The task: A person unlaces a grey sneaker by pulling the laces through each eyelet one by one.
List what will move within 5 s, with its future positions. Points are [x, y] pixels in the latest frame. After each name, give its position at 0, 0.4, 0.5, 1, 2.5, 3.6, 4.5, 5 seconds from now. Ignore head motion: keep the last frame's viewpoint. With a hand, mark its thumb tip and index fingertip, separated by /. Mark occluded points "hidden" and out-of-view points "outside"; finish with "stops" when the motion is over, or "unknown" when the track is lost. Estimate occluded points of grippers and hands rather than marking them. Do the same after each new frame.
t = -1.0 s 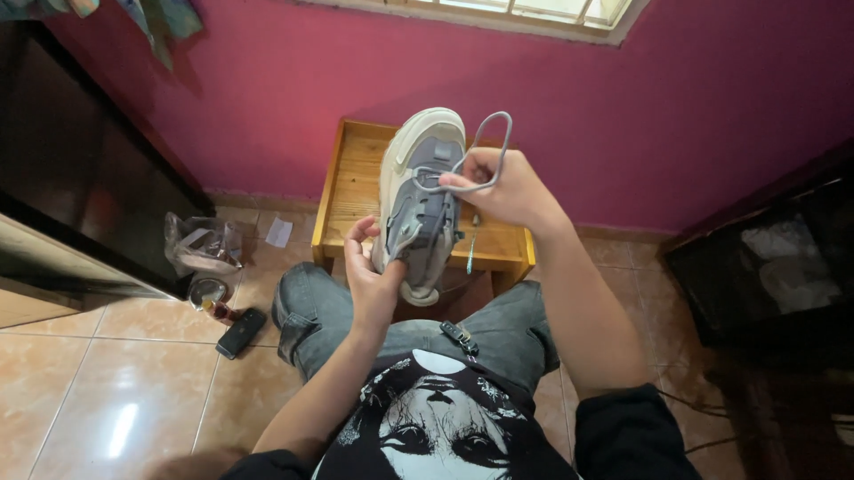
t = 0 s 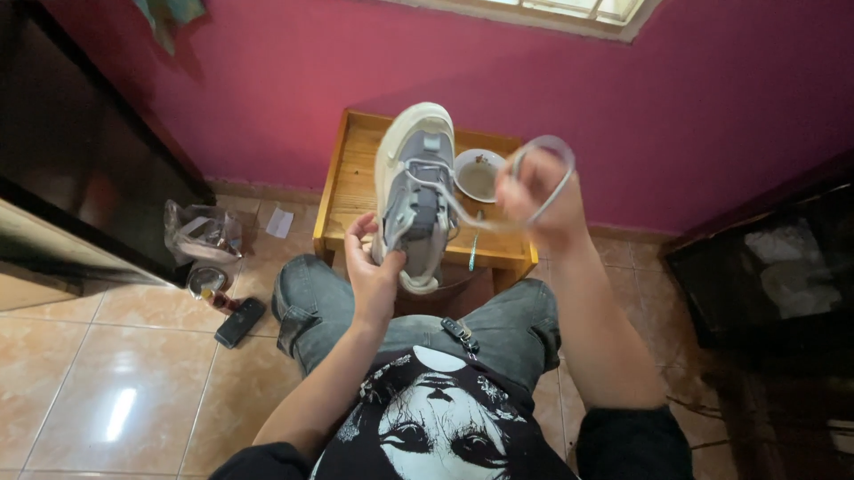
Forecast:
grey sneaker with cream sole: [416, 195] [407, 189] [418, 194] [427, 204] [417, 201] [410, 185] [373, 202] [364, 209]
grey shoelace: [504, 224] [458, 236] [476, 224] [438, 174] hidden [467, 163] [483, 114] [457, 140]
left hand: [404, 256]/[372, 214] [400, 254]/[364, 212] [407, 255]/[373, 213] [416, 263]/[388, 218] [391, 250]/[378, 218] [388, 246]/[371, 216] [365, 236]/[344, 222] [355, 229]/[342, 223]
right hand: [490, 189]/[509, 203] [480, 242]/[466, 235] [478, 184]/[466, 186] [450, 166]/[456, 163] unknown

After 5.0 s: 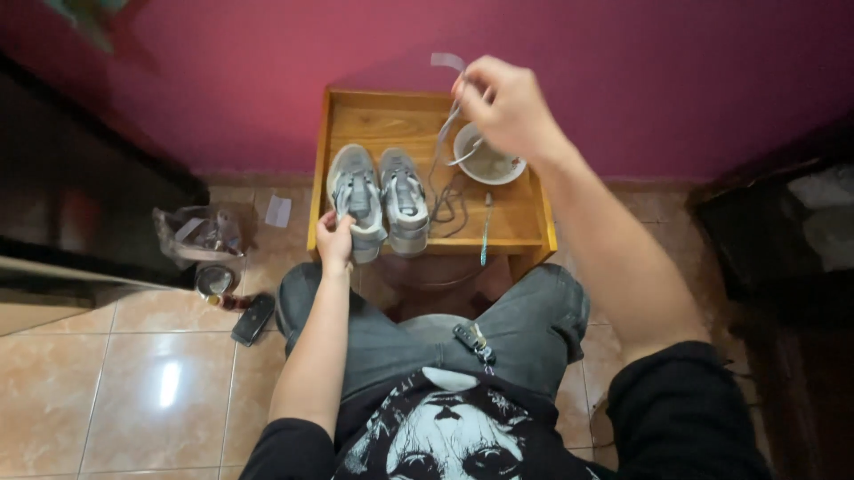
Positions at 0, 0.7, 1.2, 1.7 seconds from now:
grey shoelace: [448, 128] [454, 196] stops
left hand: [350, 217]/[336, 210] [355, 240]/[341, 232] [383, 259]/[342, 235] [372, 262]/[351, 254]
right hand: [462, 86]/[459, 94] [459, 249]/[453, 217] [449, 276]/[438, 260] [445, 293]/[441, 287]

